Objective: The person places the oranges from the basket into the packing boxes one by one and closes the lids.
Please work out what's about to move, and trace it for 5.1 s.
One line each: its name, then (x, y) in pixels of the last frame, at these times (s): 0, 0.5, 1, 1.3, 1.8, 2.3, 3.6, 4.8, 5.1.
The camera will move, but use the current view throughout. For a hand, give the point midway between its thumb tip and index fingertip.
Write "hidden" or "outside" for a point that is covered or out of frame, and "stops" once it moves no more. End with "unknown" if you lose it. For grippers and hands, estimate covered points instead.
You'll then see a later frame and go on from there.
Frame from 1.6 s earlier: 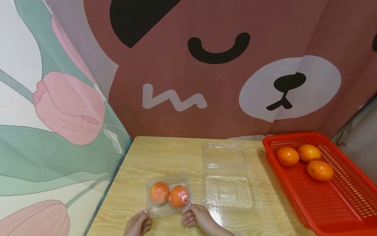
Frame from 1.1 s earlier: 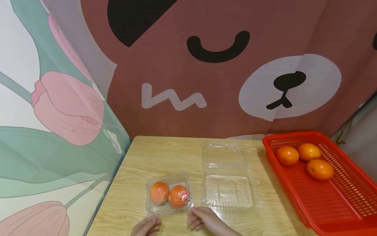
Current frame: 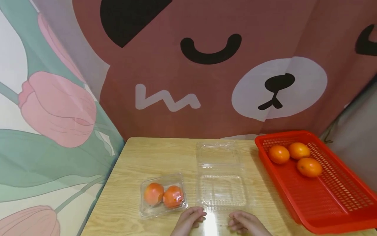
left hand: (204, 212) (204, 208) (200, 205) stops
right hand: (233, 217) (241, 218) (250, 214) (260, 205) (274, 188) (285, 168) (283, 148) (281, 153) (282, 155)

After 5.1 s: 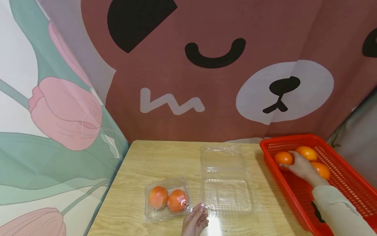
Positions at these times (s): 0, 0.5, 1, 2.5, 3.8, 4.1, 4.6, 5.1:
round orange: (284, 159) (288, 160) (292, 161) (278, 175) (235, 186) (226, 186) (216, 186) (213, 186)
right hand: (288, 159) (292, 159) (296, 160) (282, 177) (236, 187) (227, 186) (217, 187) (213, 187)

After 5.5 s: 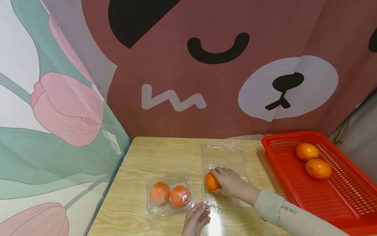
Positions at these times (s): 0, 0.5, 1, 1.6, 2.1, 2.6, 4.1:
right hand: (214, 182) (214, 182) (216, 181) (222, 180) (236, 172) (253, 165) (298, 155)

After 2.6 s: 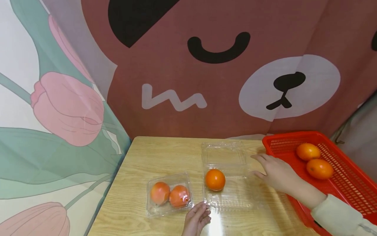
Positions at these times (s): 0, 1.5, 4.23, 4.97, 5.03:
oval orange: (320, 169) hidden (317, 169) (315, 162) (314, 161)
right hand: (254, 166) (300, 155) (319, 163) (320, 159) (319, 158)

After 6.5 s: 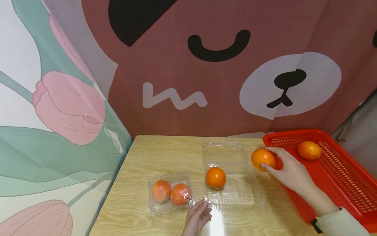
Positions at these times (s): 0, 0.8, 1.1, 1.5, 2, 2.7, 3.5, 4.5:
oval orange: (263, 160) (249, 167) (244, 172) (238, 179) stops
right hand: (266, 158) (250, 165) (244, 168) (238, 175) (237, 178) (236, 179) (238, 167) (259, 145)

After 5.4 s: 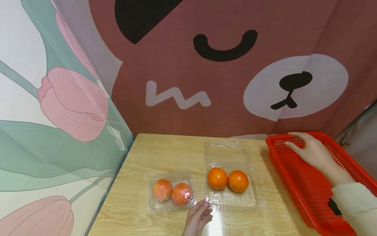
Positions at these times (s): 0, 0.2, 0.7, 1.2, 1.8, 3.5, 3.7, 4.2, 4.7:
yellowish oval orange: (312, 153) (312, 153) (312, 153) (312, 152) (311, 152) (315, 153) (315, 152) (310, 149) (298, 153)
right hand: (289, 139) (296, 139) (311, 145) (317, 149) (316, 151) (321, 151) (319, 151) (311, 149) (299, 153)

